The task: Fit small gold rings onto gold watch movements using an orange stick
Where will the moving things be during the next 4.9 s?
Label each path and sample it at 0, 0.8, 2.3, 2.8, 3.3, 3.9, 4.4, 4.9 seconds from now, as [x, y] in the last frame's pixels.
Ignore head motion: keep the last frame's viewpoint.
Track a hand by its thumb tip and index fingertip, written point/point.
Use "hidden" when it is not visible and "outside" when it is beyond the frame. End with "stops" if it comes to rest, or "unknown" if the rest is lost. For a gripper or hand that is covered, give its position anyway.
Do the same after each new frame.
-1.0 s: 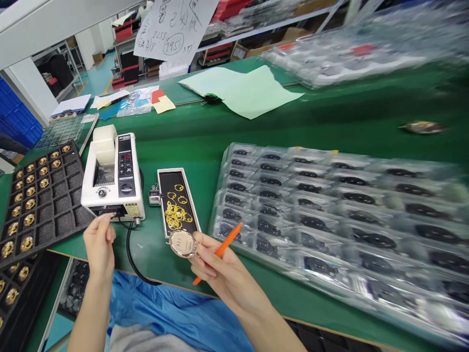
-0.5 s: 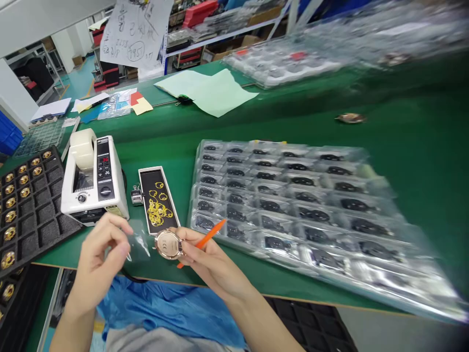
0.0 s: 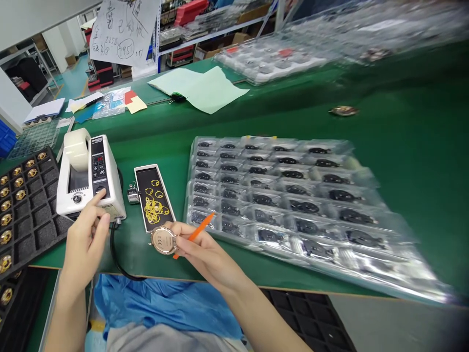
orange stick: [196, 234] [195, 239] [184, 168] [174, 134] [224, 213] [280, 264] [210, 253] [206, 285]
rose-gold watch case: [163, 241] [168, 242] [144, 189] [138, 139] stops
rose-gold watch case: [32, 173] [32, 173] [32, 173] [32, 173] [26, 169] [132, 246] [150, 230] [152, 230]
piece of clear tape: [149, 245] [171, 250] [160, 185] hidden hidden hidden hidden hidden
left hand: [106, 218]/[110, 230] [163, 247]/[162, 265] [79, 253]/[88, 249] [30, 181]/[29, 180] [38, 167]/[33, 164] [125, 238]/[131, 227] [144, 229]/[151, 217] [144, 228]/[150, 214]
right hand: [177, 237]/[177, 248] [179, 244]/[183, 256] [158, 179]/[169, 189] [169, 140]/[172, 146] [200, 206]/[208, 223] [244, 255]/[204, 259] [187, 245]/[174, 247] [185, 275]/[168, 268]

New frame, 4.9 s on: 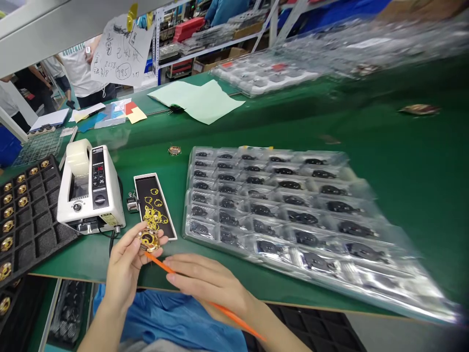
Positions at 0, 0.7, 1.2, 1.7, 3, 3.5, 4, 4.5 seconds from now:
orange stick: [202, 296] [192, 289] hidden hidden [181, 260] [221, 193] [288, 164] [282, 172]
rose-gold watch case: [149, 240] [153, 244] [148, 250] [141, 259] [147, 242] [141, 250] [139, 254] [141, 259]
left hand: [142, 236]/[148, 223] [151, 243]/[150, 223] [158, 246]/[153, 236] [155, 247]/[148, 245] [154, 252]/[150, 232] [150, 249]/[147, 238] [145, 253]/[143, 243] [148, 258]/[145, 248]
right hand: [182, 286]/[164, 278] [171, 265]/[157, 262] unknown

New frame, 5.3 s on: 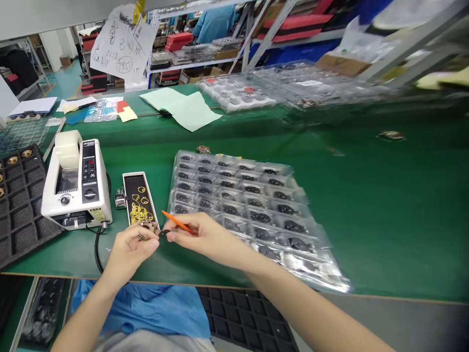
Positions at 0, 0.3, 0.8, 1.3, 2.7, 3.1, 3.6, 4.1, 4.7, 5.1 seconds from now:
orange stick: [180, 224] [162, 235] [163, 261] [176, 237] [152, 240] [146, 234] [159, 255] [160, 258] [161, 260] [161, 262]
rose-gold watch case: [149, 231] [140, 235] [132, 233] [137, 239] [134, 235] [134, 233] [134, 240] [136, 245] stops
round metal watch back: [164, 233] [152, 240] [143, 239] [145, 238] [136, 233] [135, 233] [134, 238] [136, 243] stops
left hand: [158, 240]/[157, 242] [155, 241]/[149, 251] [142, 237]/[140, 250] [138, 245]/[135, 220] [138, 231]/[134, 224] [139, 232]/[140, 235] [138, 236]/[130, 233] [140, 243]/[139, 232] [138, 246]/[142, 235] [136, 249]/[141, 238]
right hand: [165, 236]/[171, 242] [152, 240]/[166, 253] [152, 250]/[137, 245] [148, 235]/[147, 243] [140, 231]/[140, 231] [143, 229]/[141, 234] [146, 236]/[138, 235] [146, 240]/[140, 239] [145, 245]/[140, 243] [143, 248]/[139, 245]

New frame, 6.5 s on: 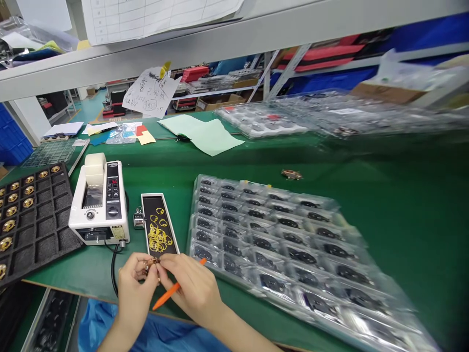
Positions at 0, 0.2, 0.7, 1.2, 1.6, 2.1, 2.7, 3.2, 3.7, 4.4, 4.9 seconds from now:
orange stick: [178, 286] [203, 290] [177, 298] [177, 281] [178, 265] [179, 247] [185, 240] [183, 249] [182, 249] [183, 254] [176, 258]
rose-gold watch case: [150, 266] [155, 276] [142, 277] [142, 268] [131, 257] [137, 243] [157, 240] [170, 250] [171, 250] [165, 257] [149, 268]
round metal watch back: [150, 265] [155, 275] [143, 277] [145, 267] [137, 256] [150, 242] [162, 241] [165, 257] [164, 256] [161, 264] [153, 274]
piece of clear tape: hidden hidden hidden hidden hidden [100, 239] [119, 241] [167, 261] [165, 261] [163, 270] [153, 275]
left hand: [159, 264]/[156, 264] [164, 267]/[155, 269] [162, 277]/[145, 282] [158, 265]/[147, 273] [139, 258]/[148, 256] [106, 246]/[112, 242] [124, 238]/[128, 252] [161, 255]/[159, 271] [159, 254]/[155, 270] [162, 261]/[168, 255] [175, 285]/[169, 267]
right hand: [165, 266]/[158, 268] [172, 259]/[169, 266] [154, 276]/[165, 295] [154, 266]/[166, 286] [148, 255]/[158, 276] [150, 246]/[159, 260] [171, 242]/[171, 251] [176, 254]/[173, 264] [176, 254]/[173, 263] [175, 260]/[172, 270] [164, 268]/[154, 273]

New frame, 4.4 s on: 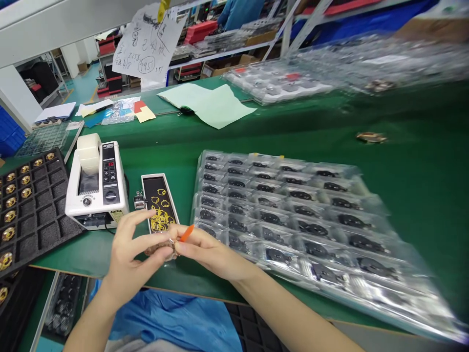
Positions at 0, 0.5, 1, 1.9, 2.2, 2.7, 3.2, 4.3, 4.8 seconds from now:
orange stick: [185, 237] [177, 241] [176, 175] [196, 228] [237, 229] [216, 268] [195, 278] [236, 255] [250, 274]
rose-gold watch case: [162, 248] [141, 260] [152, 178] [185, 155] stops
rose-gold watch case: [26, 193] [26, 193] [26, 193] [23, 195] [29, 187] [153, 241] [145, 238] [151, 242] [149, 248]
round metal watch back: [162, 248] [154, 258] [161, 179] hidden hidden hidden hidden hidden hidden
piece of clear tape: [164, 253] [154, 258] hidden hidden hidden hidden hidden hidden hidden
left hand: [162, 245]/[169, 239] [176, 267]/[170, 250] [60, 233]/[62, 228] [27, 185]/[25, 184] [34, 185]/[32, 189] [148, 235]/[150, 224] [142, 232]/[146, 220] [160, 245]/[154, 229] [162, 244]/[157, 242]
right hand: [176, 244]/[174, 253] [164, 253]/[154, 256] [166, 177]/[171, 184] [194, 224]/[189, 236] [209, 222]/[209, 250] [195, 259]/[180, 262] [179, 272]/[161, 275] [204, 243]/[188, 240] [211, 252]/[191, 253]

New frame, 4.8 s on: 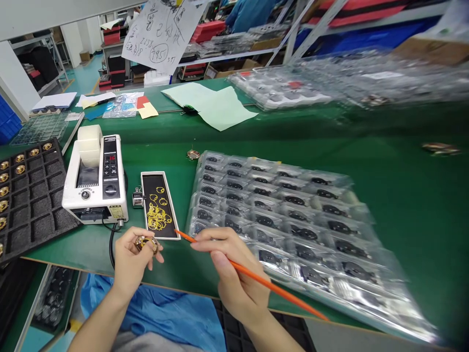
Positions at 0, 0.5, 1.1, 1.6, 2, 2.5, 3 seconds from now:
orange stick: [248, 273] [174, 259] [179, 267] [216, 218] [260, 203] [315, 185] hidden
rose-gold watch case: [147, 243] [154, 241] [154, 238] [139, 239] [136, 240] [141, 244] [141, 248]
left hand: [160, 240]/[154, 237] [159, 249]/[156, 225] [151, 250]/[153, 228] [136, 240]/[135, 225] [131, 240]/[130, 225] [136, 242]/[135, 228] [136, 245]/[137, 231]
right hand: [209, 250]/[189, 250] [167, 240]/[161, 242] [164, 250]/[167, 263] [218, 218]/[205, 215] unknown

